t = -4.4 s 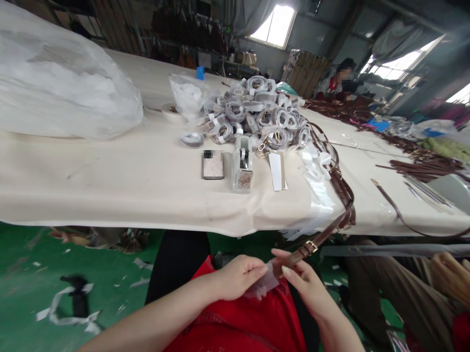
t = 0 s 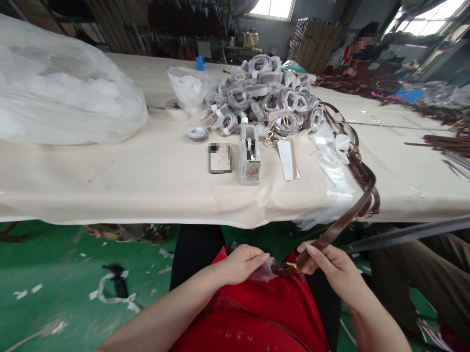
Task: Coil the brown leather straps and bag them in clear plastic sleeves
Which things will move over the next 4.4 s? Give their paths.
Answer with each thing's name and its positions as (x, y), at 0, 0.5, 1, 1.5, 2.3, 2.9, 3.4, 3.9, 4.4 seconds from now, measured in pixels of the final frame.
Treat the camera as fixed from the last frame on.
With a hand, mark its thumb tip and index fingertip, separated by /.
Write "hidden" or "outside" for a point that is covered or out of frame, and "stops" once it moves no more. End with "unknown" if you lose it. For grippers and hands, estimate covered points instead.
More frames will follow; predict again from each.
brown leather strap with gold buckle: (308, 253) (301, 248) (304, 256) (307, 258) (307, 259) (310, 260) (307, 261) (304, 259) (301, 260)
clear plastic sleeve: (264, 271) (265, 271) (264, 267) (265, 273) (271, 277) (273, 279) (274, 277) (275, 282) (272, 282)
left hand: (272, 256)/(257, 272) (275, 255)/(273, 273) (277, 290)/(276, 262) (276, 293)/(277, 273) (276, 269)/(274, 278) (275, 272)/(273, 280) (276, 269)/(276, 277) (281, 283)/(285, 278) (281, 285)/(282, 278)
right hand: (307, 246)/(297, 250) (301, 245)/(288, 244) (307, 250)/(295, 247) (312, 253)/(300, 252) (311, 253)/(301, 250) (317, 252)/(306, 250) (313, 254)/(301, 251) (309, 251)/(299, 247) (305, 252)/(297, 251)

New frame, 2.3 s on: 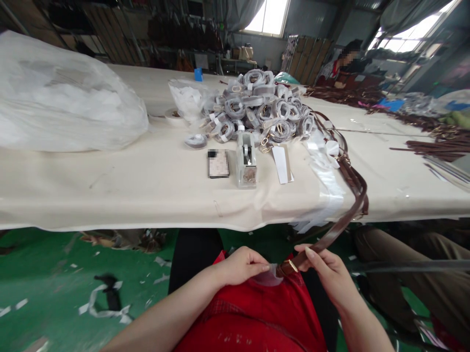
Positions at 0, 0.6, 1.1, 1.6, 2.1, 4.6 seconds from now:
brown leather strap with gold buckle: (303, 257) (306, 258) (302, 259) (299, 258) (297, 258) (293, 256)
left hand: (273, 269)/(272, 278) (272, 271)/(271, 280) (274, 269)/(273, 277) (279, 280)/(282, 277) (279, 283)/(279, 277) unknown
right hand: (306, 251)/(296, 249) (311, 250)/(301, 249) (307, 252)/(297, 250) (304, 249)/(295, 247) (300, 251)/(293, 250) (303, 242)/(287, 232)

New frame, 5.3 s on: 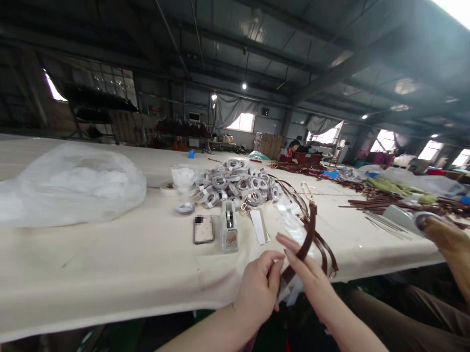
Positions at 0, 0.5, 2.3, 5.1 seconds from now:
brown leather strap with gold buckle: (300, 256) (293, 237) (238, 336) (251, 331)
clear plastic sleeve: (279, 291) (255, 292) (239, 340) (250, 332)
left hand: (279, 262)/(286, 262) (277, 220)/(282, 223) (236, 281)/(242, 288) (246, 305)/outside
right hand: (290, 247)/(280, 236) (303, 206)/(283, 202) unknown

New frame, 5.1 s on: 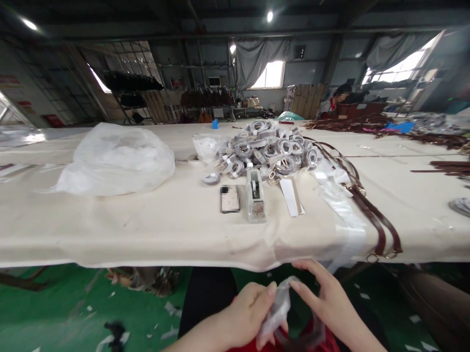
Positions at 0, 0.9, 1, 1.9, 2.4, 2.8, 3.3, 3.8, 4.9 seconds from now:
brown leather strap with gold buckle: (281, 308) (255, 285) (260, 288) (269, 311) (286, 308) (274, 284) (291, 346) (277, 336) (266, 267)
clear plastic sleeve: (279, 308) (255, 285) (260, 288) (269, 311) (286, 308) (274, 284) (291, 346) (277, 336) (266, 267)
left hand: (274, 284)/(285, 333) (229, 234)/(239, 230) (244, 251)/(246, 248) (262, 268)/(280, 312) (267, 274)/(277, 289) (265, 268)/(265, 269) (290, 323)/(295, 309) (284, 297)/(288, 306) (258, 234)/(264, 251)

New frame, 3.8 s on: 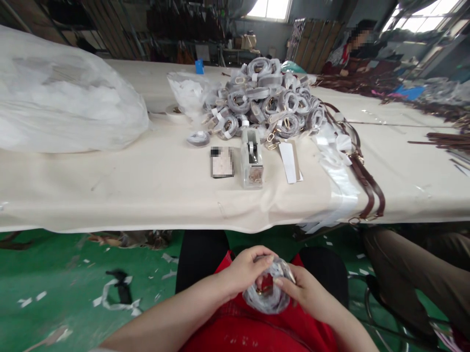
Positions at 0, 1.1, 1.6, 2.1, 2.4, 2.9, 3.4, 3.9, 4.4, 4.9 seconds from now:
brown leather strap with gold buckle: (269, 286) (262, 232) (273, 238) (268, 237) (267, 242) (269, 242) (264, 238) (267, 247) (275, 264) (286, 269)
clear plastic sleeve: (269, 286) (262, 232) (273, 238) (268, 237) (267, 242) (269, 242) (264, 238) (269, 246) (277, 264) (286, 269)
white and tan paper strip: (296, 161) (296, 161) (296, 161) (296, 161) (293, 153) (293, 153) (292, 153) (304, 146) (300, 224) (322, 276)
left hand: (277, 257)/(278, 262) (256, 201)/(259, 217) (274, 227)/(278, 240) (266, 226)/(271, 236) (262, 225)/(269, 234) (262, 225)/(268, 235) (261, 225)/(267, 235) (262, 229)/(268, 236) (285, 233)/(288, 245) (295, 236)/(296, 246)
right hand: (274, 279)/(269, 283) (266, 231)/(260, 232) (282, 227)/(278, 233) (284, 164)/(286, 164) (286, 165)/(286, 170) (287, 164)/(286, 171) (286, 165)/(285, 172) (309, 157)/(307, 155) (332, 223)/(314, 235) (327, 272)/(334, 282)

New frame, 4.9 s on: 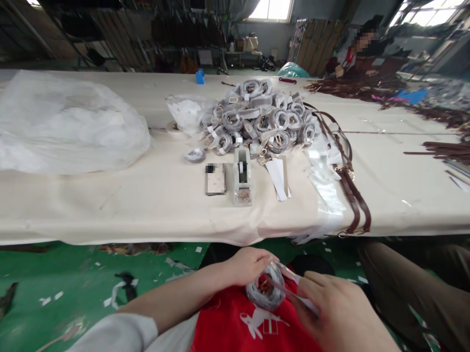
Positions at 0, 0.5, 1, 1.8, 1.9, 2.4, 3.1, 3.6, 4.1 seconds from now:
white and tan paper strip: (295, 296) (276, 286) (278, 261) (277, 250) (278, 251) (275, 260) (262, 264) stops
left hand: (275, 257)/(279, 264) (269, 258)/(276, 270) (278, 270)/(269, 287) (273, 259)/(270, 263) (272, 262)/(270, 255) (273, 270)/(269, 258) (261, 273)/(265, 270) (268, 273)/(263, 275) (267, 274)/(271, 274)
right hand: (297, 294)/(301, 305) (280, 282)/(288, 292) (281, 250)/(285, 266) (279, 258)/(278, 272) (279, 257)/(281, 274) (274, 265)/(276, 274) (274, 268)/(263, 269) (267, 263)/(267, 270) (273, 263)/(274, 270)

